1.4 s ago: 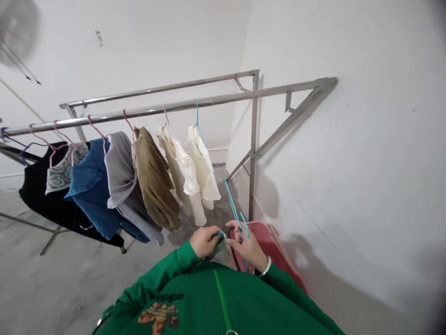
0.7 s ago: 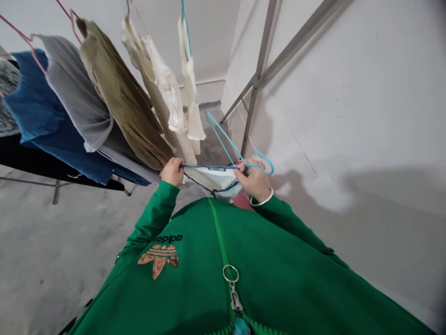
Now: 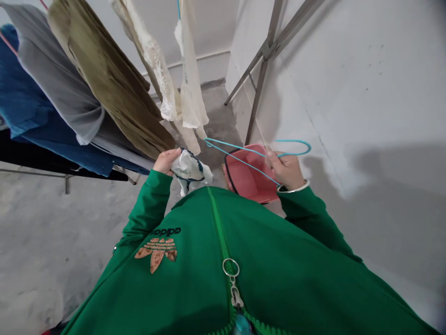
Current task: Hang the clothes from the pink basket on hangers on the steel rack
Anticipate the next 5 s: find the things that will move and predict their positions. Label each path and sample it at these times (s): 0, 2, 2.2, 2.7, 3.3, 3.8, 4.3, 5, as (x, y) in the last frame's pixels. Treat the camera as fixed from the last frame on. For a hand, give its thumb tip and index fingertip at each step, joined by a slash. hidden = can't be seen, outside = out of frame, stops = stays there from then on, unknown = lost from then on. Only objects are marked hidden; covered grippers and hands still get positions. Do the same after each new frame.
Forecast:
white garment with navy trim: (190, 171) (195, 174) (192, 171) (193, 168) (195, 165) (185, 161) (191, 171) (202, 160)
turquoise wire hanger: (254, 156) (226, 160) (205, 157) (189, 147) (195, 145) (193, 145) (192, 149) (197, 143)
left hand: (184, 147)/(182, 154) (186, 165)/(187, 164) (175, 165)/(177, 162) (161, 161)/(161, 158) (165, 156)/(167, 154) (163, 157)/(166, 155) (164, 160)/(164, 156) (169, 158)/(168, 158)
right hand: (266, 153)/(273, 170) (206, 169)/(199, 166) (214, 167)/(213, 165) (230, 162)/(228, 160) (233, 165)/(234, 165) (227, 157)/(224, 149) (220, 158)/(217, 158) (239, 146)/(235, 147)

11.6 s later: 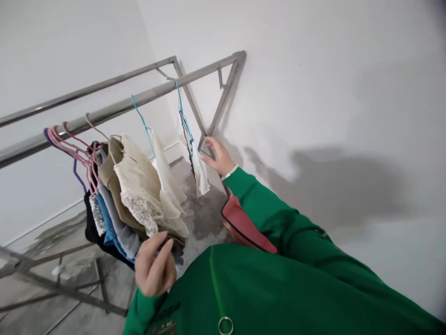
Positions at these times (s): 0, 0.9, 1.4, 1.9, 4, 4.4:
white garment with navy trim: (197, 163) (219, 165) (266, 184) (309, 201) (264, 213) (253, 219)
turquoise wire hanger: (183, 116) (193, 117) hidden hidden (197, 139) (189, 130)
left hand: (168, 249)/(172, 239) (220, 142)/(218, 140) unknown
right hand: (201, 158)/(204, 141) (219, 157)/(214, 153) unknown

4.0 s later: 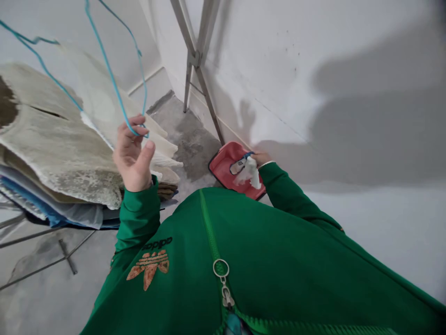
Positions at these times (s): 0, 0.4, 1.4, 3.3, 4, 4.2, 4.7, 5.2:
white garment with navy trim: (247, 170) (229, 178) (229, 178) (229, 178) (229, 178) (229, 178) (229, 178) hidden
turquoise wire hanger: (122, 74) (97, 50) stops
turquoise wire hanger: (45, 65) (45, 65) (58, 95) (92, 92) stops
cream sleeveless top: (105, 102) (105, 102) (139, 176) hidden hidden hidden hidden hidden
off-white lace top: (56, 149) (56, 149) (56, 149) (95, 149) (162, 178) (178, 176) (205, 173) (223, 171)
left hand: (154, 146)/(149, 131) (131, 149)/(94, 119) (130, 162)/(130, 154) unknown
right hand: (241, 154)/(243, 157) (213, 170)/(211, 168) (145, 164)/(137, 161) (144, 194)/(128, 176) (148, 167)/(153, 167) unknown

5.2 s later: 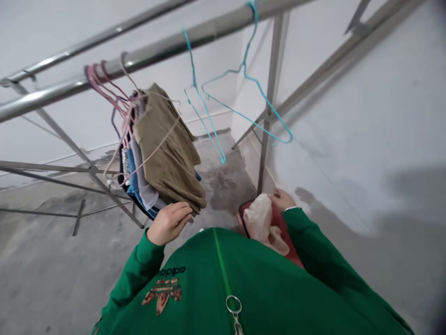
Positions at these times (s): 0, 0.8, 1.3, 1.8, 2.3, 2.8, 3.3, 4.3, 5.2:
turquoise wire hanger: (245, 100) (237, 100) (226, 122) (275, 96) (348, 79) (321, 87) stops
turquoise wire hanger: (203, 116) (203, 116) (226, 118) (273, 89) (343, 79) (316, 89) stops
pale pink wire hanger: (143, 130) (161, 131) (221, 115) (267, 67) (328, 64) (300, 72) stops
olive brown shirt: (167, 149) (167, 149) (167, 149) (167, 149) (167, 149) (174, 157) (170, 157) (169, 166) (209, 193)
dark pink wire hanger: (127, 100) (127, 100) (127, 100) (127, 100) (127, 100) (132, 102) (139, 125) (140, 125) (140, 138)
left hand: (190, 214)/(195, 211) (157, 97)/(151, 90) (231, 66)/(235, 50) (246, 93)/(254, 66) (153, 148)/(157, 136) (160, 143)/(153, 143) (168, 181)/(170, 188) (164, 190)/(167, 187) (215, 192)/(207, 191)
right hand: (267, 192)/(267, 189) (236, 110)/(236, 98) (217, 90)/(214, 97) (278, 93)/(278, 92) (347, 79)/(345, 82) (278, 151)/(284, 129) (178, 205)/(181, 159) (143, 153)/(148, 151) (202, 199)/(198, 178)

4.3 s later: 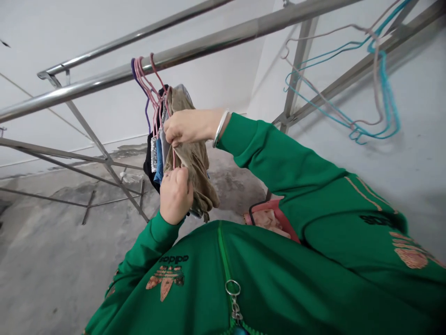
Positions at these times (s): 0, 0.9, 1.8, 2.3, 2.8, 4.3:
olive brown shirt: (192, 158) (226, 189) (312, 225) (269, 211) (269, 211) hidden
dark pink wire hanger: (169, 116) (165, 130) (165, 130) (165, 130) (233, 104) (337, 84)
left hand: (188, 180)/(191, 177) (235, 187)/(227, 186) (238, 210)/(239, 211) (231, 205)/(231, 198) (164, 153)/(166, 146) (190, 156)/(173, 133)
right hand: (169, 144)/(173, 142) (218, 194)/(214, 174) (306, 202)/(307, 199) (180, 142)/(185, 128) (233, 118)/(227, 115) (200, 179)/(196, 171)

